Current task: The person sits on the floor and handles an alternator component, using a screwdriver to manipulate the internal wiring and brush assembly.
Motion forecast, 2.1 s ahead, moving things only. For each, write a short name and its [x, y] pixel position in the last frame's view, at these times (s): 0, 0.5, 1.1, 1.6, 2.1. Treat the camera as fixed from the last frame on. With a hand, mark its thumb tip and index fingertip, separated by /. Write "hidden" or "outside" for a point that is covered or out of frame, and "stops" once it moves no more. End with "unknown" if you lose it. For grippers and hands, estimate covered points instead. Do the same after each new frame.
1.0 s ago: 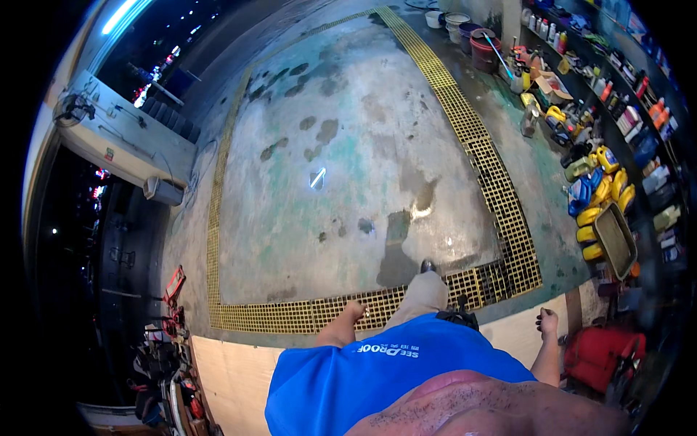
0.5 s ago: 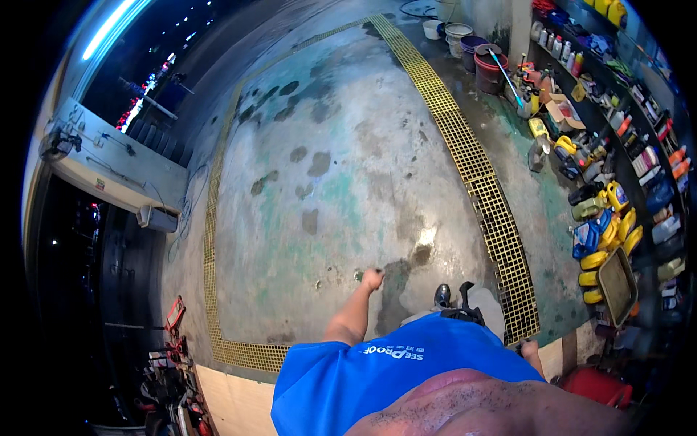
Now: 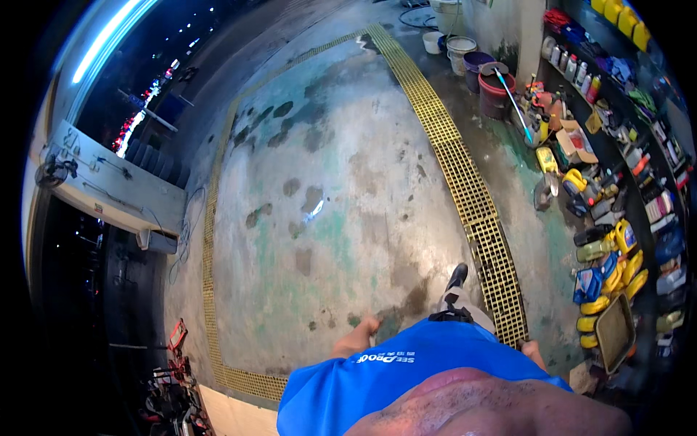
left hand: [379, 330]/[380, 325] [401, 240]/[400, 243] [445, 169]/[435, 173] [483, 119]/[479, 122] [454, 153]/[452, 161]
right hand: [520, 342]/[524, 343] [547, 216]/[546, 220] [560, 253]/[558, 258] [567, 195]/[566, 201] [582, 164]/[582, 167]

